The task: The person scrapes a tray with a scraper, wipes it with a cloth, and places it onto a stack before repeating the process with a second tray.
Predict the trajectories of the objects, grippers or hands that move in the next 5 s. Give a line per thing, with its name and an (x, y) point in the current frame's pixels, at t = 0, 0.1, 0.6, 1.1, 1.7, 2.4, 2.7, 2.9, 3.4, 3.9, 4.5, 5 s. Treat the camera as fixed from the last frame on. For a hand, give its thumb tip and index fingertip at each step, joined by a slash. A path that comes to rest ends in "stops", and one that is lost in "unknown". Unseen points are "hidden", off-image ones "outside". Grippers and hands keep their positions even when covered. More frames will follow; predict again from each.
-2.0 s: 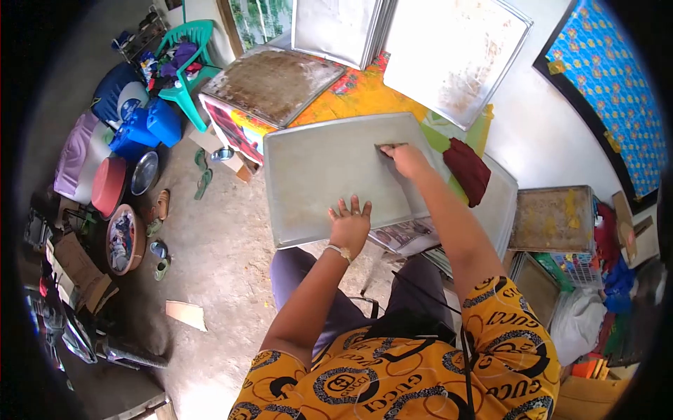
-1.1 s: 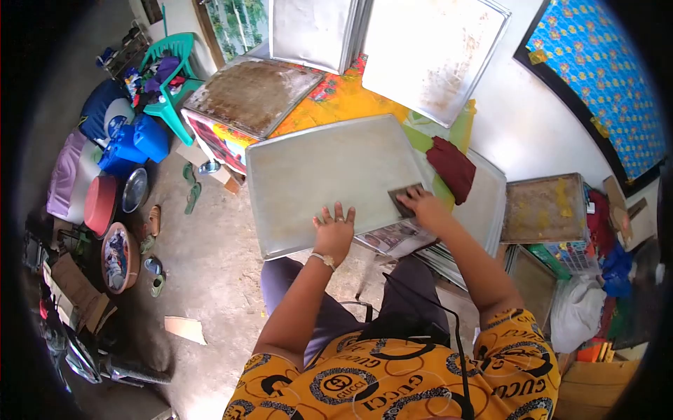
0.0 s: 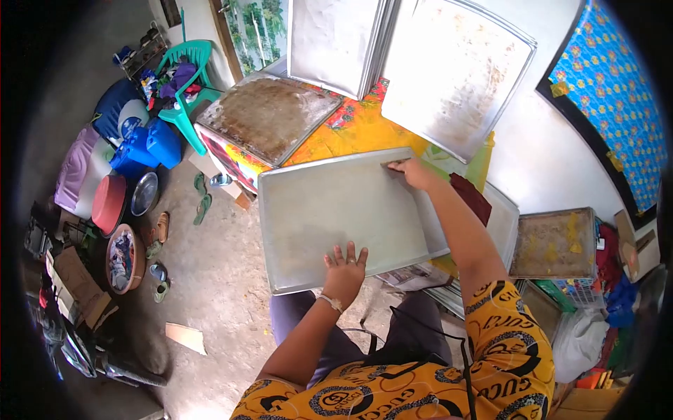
gray metal baking tray: (349, 217) (348, 217) (345, 216) (342, 217) (342, 220) (338, 225) (347, 235) (350, 244) (342, 250) stops
square metal scraper: (397, 167) (396, 161) (394, 159) (379, 172) (371, 220) (358, 199) (358, 274) (363, 285) (339, 244) (358, 252) (327, 264) (348, 292)
left hand: (355, 270)/(362, 249) (356, 270)/(361, 249) (356, 269)/(361, 248) (356, 269)/(362, 248) (355, 269)/(361, 248) (276, 285)/(262, 273) (277, 296)/(290, 295) (304, 312)/(314, 312) (314, 321)/(320, 322) (321, 322)/(323, 317) stops
right hand: (404, 170)/(388, 166) (403, 166)/(387, 162) (404, 161)/(385, 156) (387, 175)/(371, 172) (379, 228)/(364, 219) (365, 202)/(351, 198) (367, 288)/(350, 276) (374, 300)/(354, 286) (344, 248)/(335, 244) (360, 258)/(358, 253) (326, 266)/(329, 263) (348, 304)/(341, 292)

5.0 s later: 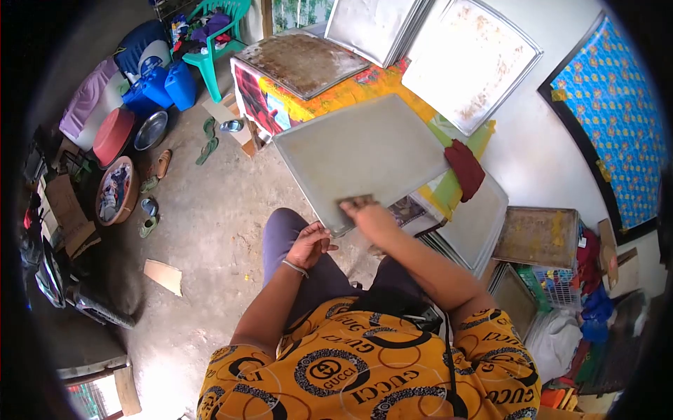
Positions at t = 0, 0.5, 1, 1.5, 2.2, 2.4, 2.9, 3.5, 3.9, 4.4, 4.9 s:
gray metal baking tray: (360, 159) (361, 159) (363, 158) (361, 159) (359, 157) (358, 156) (360, 155) (366, 144) stops
square metal scraper: (355, 205) (407, 178) (403, 171) (393, 157) (410, 179) (425, 191) (436, 213) (425, 217) (357, 220) (233, 246) (198, 243)
dark red cloth: (465, 168) (465, 168) (465, 168) (465, 168) (465, 168) (465, 168) (465, 168) (465, 168) (465, 168) (479, 169) (198, 275)
left hand: (328, 231)/(328, 229) (328, 232)/(328, 231) (330, 231)/(325, 232) (328, 232)/(326, 233) (336, 234)/(341, 223) (336, 237)/(342, 233) (325, 229)/(327, 238) (383, 231)/(387, 237) (337, 212)/(351, 211) (239, 247)/(238, 239) (206, 259)/(208, 246)
right hand: (353, 215)/(348, 205) (409, 176)/(407, 177) (396, 178)/(396, 176) (393, 161)/(391, 161) (409, 184)/(405, 172) (423, 197)/(422, 191) (433, 220)/(429, 205) (427, 231)/(415, 216) (410, 225)/(418, 181) (477, 162)/(485, 156) (228, 273)/(195, 277)

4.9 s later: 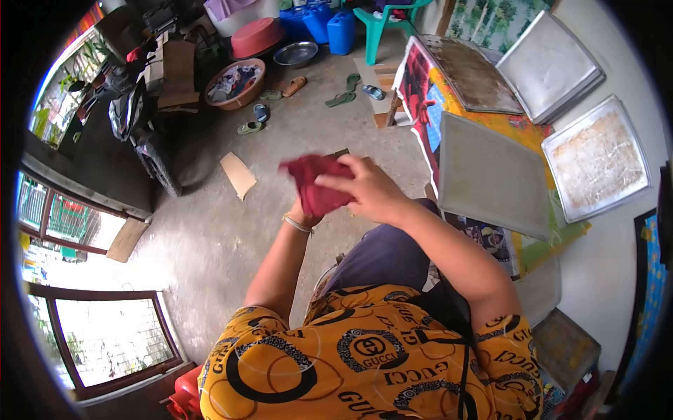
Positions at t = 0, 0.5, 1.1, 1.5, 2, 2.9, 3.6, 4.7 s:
square metal scraper: (339, 157) (296, 191) (281, 163) (290, 150) (393, 161) (559, 237) (568, 237) (568, 237)
dark red cloth: (319, 183) (277, 167) (369, 165) (349, 172) (516, 230) (531, 259) (531, 256) (471, 157)
left hand: (330, 176)/(336, 167) (297, 178)/(299, 174) (268, 171)/(278, 154) (269, 163)/(287, 138) (391, 165)/(394, 161) (477, 254)/(476, 248) (414, 197)/(420, 196) (428, 140)/(456, 157)
right hand: (351, 198)/(321, 181) (306, 170)/(280, 154) (364, 167)/(350, 150) (364, 181)/(357, 176) (520, 252)/(526, 232) (563, 248)/(558, 249) (528, 257)/(538, 251) (461, 151)/(479, 145)

